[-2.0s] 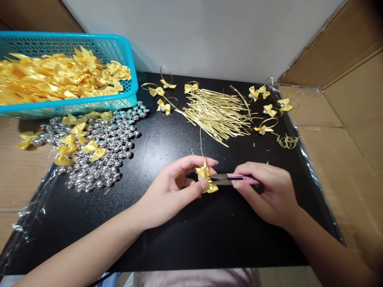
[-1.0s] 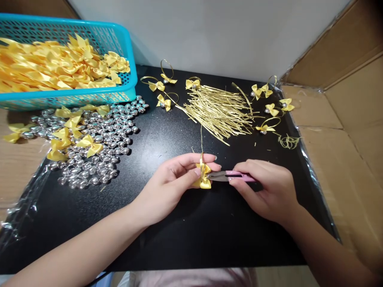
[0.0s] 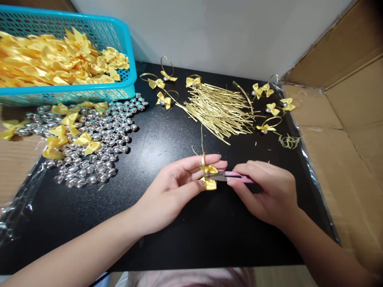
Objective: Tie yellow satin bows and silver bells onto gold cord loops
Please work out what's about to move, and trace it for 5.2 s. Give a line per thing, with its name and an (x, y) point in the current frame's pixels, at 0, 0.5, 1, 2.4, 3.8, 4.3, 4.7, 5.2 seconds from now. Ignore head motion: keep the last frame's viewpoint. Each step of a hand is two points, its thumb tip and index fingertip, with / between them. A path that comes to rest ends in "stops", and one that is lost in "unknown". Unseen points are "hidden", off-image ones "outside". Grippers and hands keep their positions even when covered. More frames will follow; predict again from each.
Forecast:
pink thread snips: (231, 176) (231, 176) (243, 147) hidden (247, 146) stops
yellow satin bow with bell: (208, 177) (208, 176) (206, 174) (302, 178) hidden hidden hidden hidden
bundle of gold ties: (219, 110) (219, 110) (219, 110) (219, 110) (216, 105) (211, 114) (219, 106) (213, 100)
left hand: (214, 177)/(223, 158) (216, 179)/(223, 157) (210, 176)/(216, 153) (282, 196)/(269, 164) (243, 119)/(245, 99) (195, 131)/(213, 101) (217, 117)/(220, 91) (190, 124)/(200, 97)
right hand: (228, 178)/(231, 178) (228, 177)/(235, 180) (243, 151)/(244, 147) (299, 124)/(302, 154) (263, 104)/(262, 103) (215, 97)/(215, 91) (218, 120)/(217, 95) (214, 134)/(216, 133)

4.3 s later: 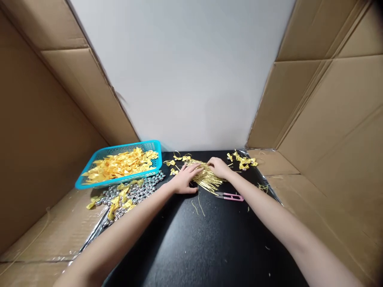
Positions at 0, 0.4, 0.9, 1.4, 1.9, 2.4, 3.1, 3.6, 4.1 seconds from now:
bundle of gold ties: (205, 176) (209, 170) (202, 168) (211, 170) (194, 171) stops
thin gold cord: (198, 205) (198, 205) (198, 205) (202, 228) (223, 241) (224, 238) (217, 235) (199, 225) (202, 216)
left hand: (196, 190)/(204, 169) (210, 178)/(209, 161) (192, 185)/(196, 168) (202, 177)/(206, 165) (201, 244)/(210, 232) (208, 266)/(216, 225) outside/(213, 241) (180, 173)/(181, 168) (175, 179)/(176, 177)
right hand: (206, 165)/(206, 161) (211, 179)/(208, 163) (208, 190)/(210, 190) (204, 261)/(209, 259) (240, 253)/(241, 261) outside/(236, 272) (295, 275)/(279, 241) (196, 246)/(201, 237) (203, 211)/(203, 214)

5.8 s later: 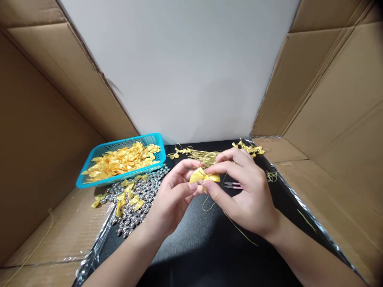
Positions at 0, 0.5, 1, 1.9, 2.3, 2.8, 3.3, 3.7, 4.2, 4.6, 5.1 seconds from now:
yellow satin bow with bell: (204, 176) (205, 175) (204, 175) (186, 156) (177, 162) (177, 158) stops
thin gold cord: (225, 214) (225, 214) (225, 214) (225, 214) (225, 214) (225, 214) (224, 210) (224, 211) (227, 214) (212, 209) (221, 196)
left hand: (203, 182)/(202, 167) (202, 178)/(202, 169) (202, 175)/(201, 169) (190, 162)/(192, 156) (177, 164)/(182, 164) (178, 167)/(181, 154) (205, 200)/(204, 202) (203, 197)/(205, 201) (204, 178)/(203, 183) (197, 169)/(196, 173) (205, 173)/(200, 177)
right hand: (206, 179)/(205, 176) (207, 179)/(206, 175) (207, 178)/(207, 177) (211, 168)/(212, 171) (226, 151)/(227, 152) (227, 149)/(227, 151) (224, 198)/(222, 191) (219, 190)/(220, 190) (205, 179)/(207, 197) (202, 167)/(196, 179) (204, 161)/(203, 163)

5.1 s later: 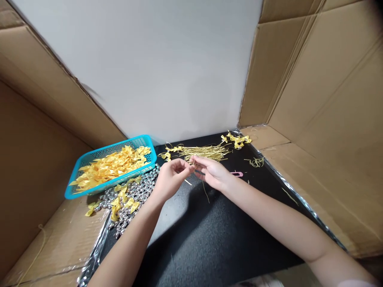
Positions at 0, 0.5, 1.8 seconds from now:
thin gold cord: (203, 183) (209, 170) (210, 225)
left hand: (194, 167)/(190, 172) (203, 178)/(201, 171) (185, 227)/(181, 240)
right hand: (192, 156)/(191, 158) (202, 148)/(203, 149) (236, 192)/(237, 198)

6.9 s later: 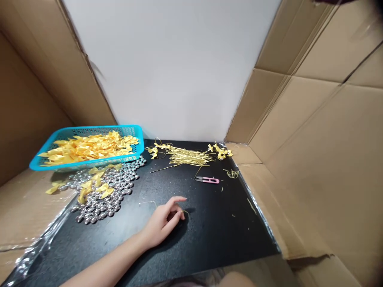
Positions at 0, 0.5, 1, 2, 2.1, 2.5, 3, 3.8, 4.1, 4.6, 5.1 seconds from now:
thin gold cord: (168, 207) (168, 211) (166, 204) (179, 202) (179, 202) (182, 204) (181, 196) stops
left hand: (181, 213)/(186, 202) (181, 214)/(187, 204) (176, 205)/(177, 187) (173, 203)/(177, 193) (172, 203)/(177, 194) (183, 205)/(182, 204) (183, 197)/(180, 205) (183, 197)/(185, 201) (183, 201)/(184, 206) (184, 199)/(182, 203) (184, 199)/(183, 201)

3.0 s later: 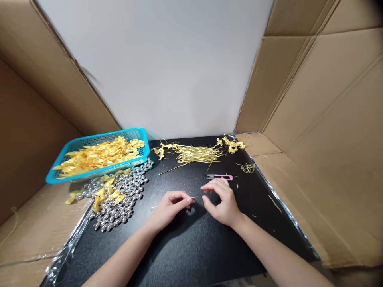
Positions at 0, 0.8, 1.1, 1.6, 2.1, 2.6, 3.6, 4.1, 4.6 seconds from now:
left hand: (194, 199)/(193, 208) (195, 199)/(197, 202) (196, 203)/(197, 208) (196, 202)/(194, 206) (196, 201)/(195, 203) (195, 201)/(194, 199) (196, 204)/(195, 204) (197, 205)/(198, 208) (196, 203)/(196, 207)
right hand: (204, 197)/(202, 195) (198, 201)/(200, 206) (199, 198)/(200, 202) (193, 201)/(197, 205) (196, 200)/(199, 203) stops

